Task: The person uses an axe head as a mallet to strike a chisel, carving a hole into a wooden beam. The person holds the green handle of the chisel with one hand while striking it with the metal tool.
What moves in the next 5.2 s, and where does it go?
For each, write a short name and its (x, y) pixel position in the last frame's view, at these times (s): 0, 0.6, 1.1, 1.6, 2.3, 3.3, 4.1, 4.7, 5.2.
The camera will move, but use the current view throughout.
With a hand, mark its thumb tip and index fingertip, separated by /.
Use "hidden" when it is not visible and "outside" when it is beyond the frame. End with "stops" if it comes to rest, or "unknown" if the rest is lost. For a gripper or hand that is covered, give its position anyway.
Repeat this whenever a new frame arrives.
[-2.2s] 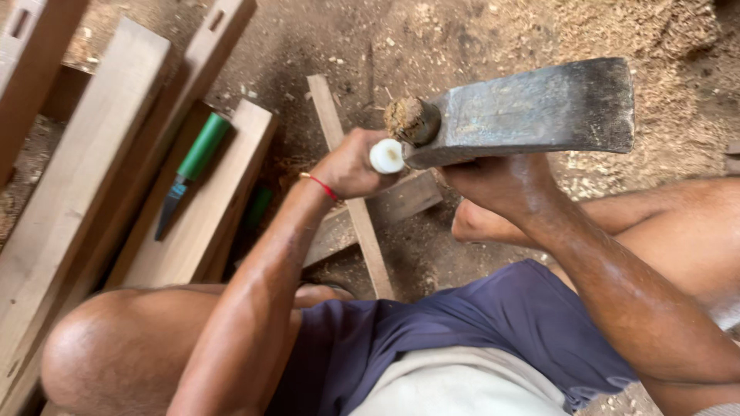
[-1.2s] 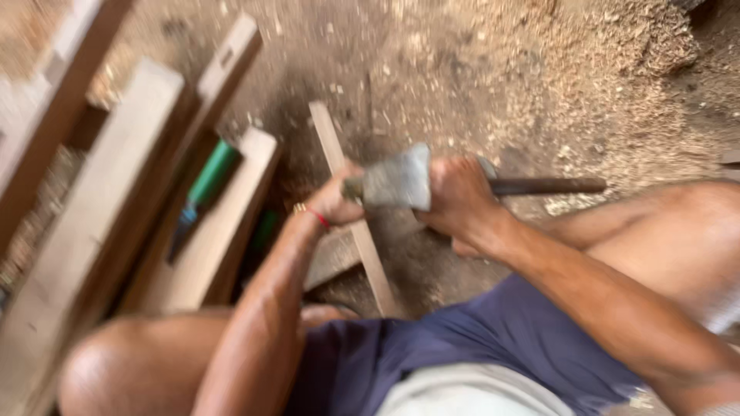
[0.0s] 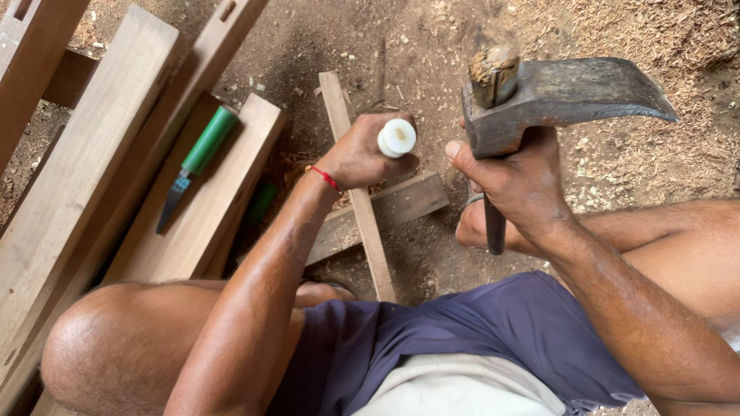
adze with steel head and wooden handle: (539, 99) (514, 106) (496, 111) (439, 148) (431, 148) (555, 160) (540, 116) (471, 143) (438, 159)
white-handled chisel: (397, 138) (397, 154) (394, 152) hidden hidden (380, 136) (394, 145) (384, 164) (377, 167)
left hand: (417, 164)/(410, 149) (413, 174)/(412, 161) (414, 172)/(412, 160) (407, 182)/(412, 153) (407, 182)/(414, 147) (422, 157)/(403, 146) (423, 170)/(408, 156) (413, 175)/(415, 153) (400, 186)/(411, 147)
right hand: (453, 148)/(467, 141) (437, 164)/(446, 151) (434, 160)/(439, 143) (430, 158)/(426, 143) (418, 175)/(413, 155) (451, 143)/(481, 114) (453, 148)/(471, 142) (432, 168)/(436, 149) (417, 180)/(413, 157)

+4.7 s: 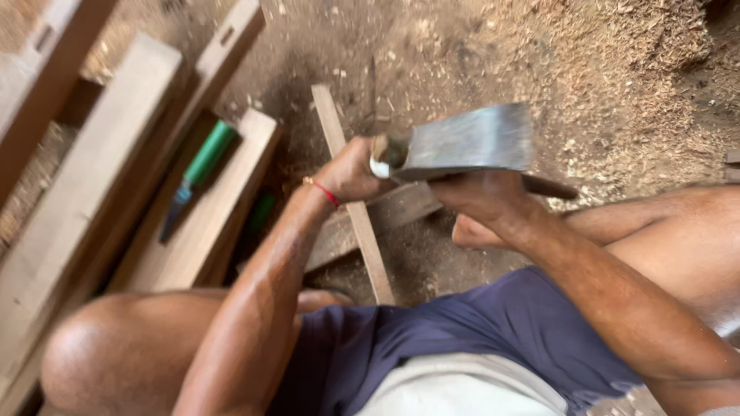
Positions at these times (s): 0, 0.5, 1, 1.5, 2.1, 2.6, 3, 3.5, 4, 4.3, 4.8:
adze with steel head and wooden handle: (460, 143) (430, 160) (477, 168) (520, 118) (521, 113) (441, 155) (424, 174) (502, 113) (503, 128) (450, 161) (476, 141)
white-handled chisel: (379, 166) (373, 170) (367, 173) (385, 131) (386, 155) (383, 145) (384, 142) (385, 136) (394, 160) (368, 160) (334, 118)
left hand: (407, 176)/(409, 155) (395, 188)/(405, 150) (379, 189)/(382, 169) (424, 149)/(403, 135) (408, 172)/(399, 156) (406, 180)/(401, 142) (390, 187)/(388, 147) (419, 152)/(402, 141) (412, 177)/(412, 154) (389, 184)/(391, 141) (378, 124)/(365, 121)
right hand: (424, 168)/(427, 149) (410, 181)/(406, 158) (416, 175)/(423, 144) (433, 153)/(453, 137) (444, 153)/(457, 132) (418, 180)/(412, 157) (416, 173)/(412, 164) (429, 159)/(441, 137) (437, 160)/(442, 135) (417, 184)/(410, 159) (405, 158)/(419, 141)

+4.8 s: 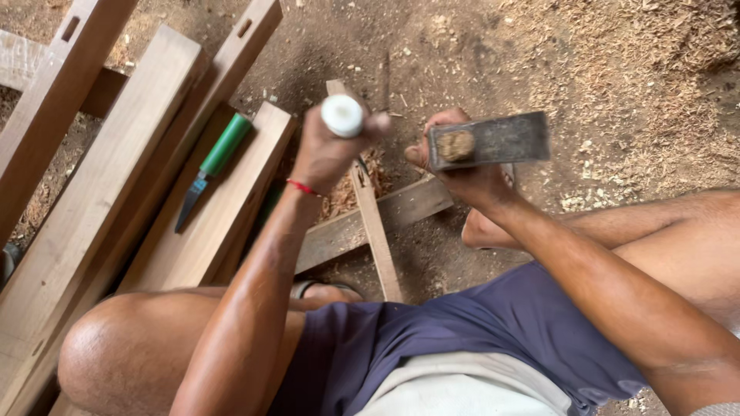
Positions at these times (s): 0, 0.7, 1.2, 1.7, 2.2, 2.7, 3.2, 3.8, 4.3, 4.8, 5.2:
adze with steel head and wooden handle: (483, 141) (479, 138) (484, 137) (486, 136) (485, 136) (485, 136) (484, 135) (483, 136) (483, 135) (470, 131) (418, 156)
white-handled chisel: (342, 117) (335, 171) (334, 165) (336, 169) (340, 170) (347, 174) (346, 175) (345, 172) (344, 172) (345, 172) hidden
left hand: (386, 123)/(373, 120) (366, 182)/(360, 167) (363, 168)/(359, 162) (364, 174)/(361, 167) (373, 172)/(369, 167) (375, 176)/(372, 170) (375, 177)/(372, 170) (373, 174)/(370, 169) (368, 179)/(367, 173) (373, 170)/(366, 174) (382, 183)/(375, 165)
right hand: (412, 157)/(426, 140) (419, 156)/(424, 147) (427, 155)/(427, 146) (429, 154)/(430, 145) (429, 154)/(430, 146) (429, 153)/(430, 144) (429, 154)/(429, 144) (428, 154)/(429, 145) (427, 154)/(428, 146) (416, 148)/(418, 133) (406, 165)/(408, 140)

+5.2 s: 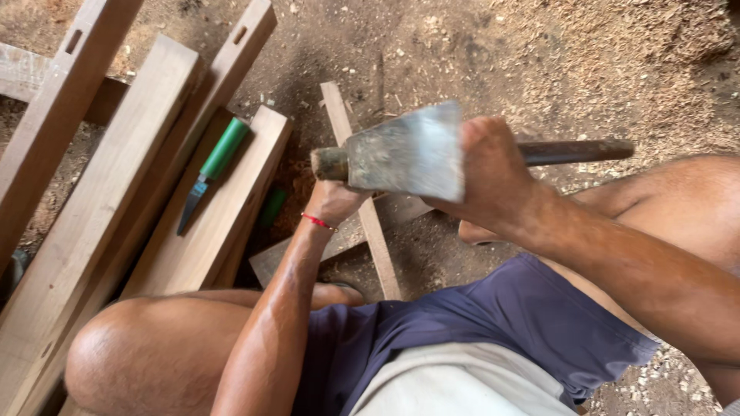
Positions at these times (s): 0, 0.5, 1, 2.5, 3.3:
adze with steel head and wooden handle: (414, 155) (412, 154) (408, 170) (402, 168) (528, 99)
left hand: (382, 183)/(374, 166) (376, 185)/(369, 163) (381, 187)/(374, 166) (380, 173)/(375, 157) (344, 161)/(330, 149)
right hand: (402, 164)/(403, 140) (413, 151)/(424, 153) (389, 173)/(394, 150) (393, 165)/(417, 158) (408, 146)/(432, 97)

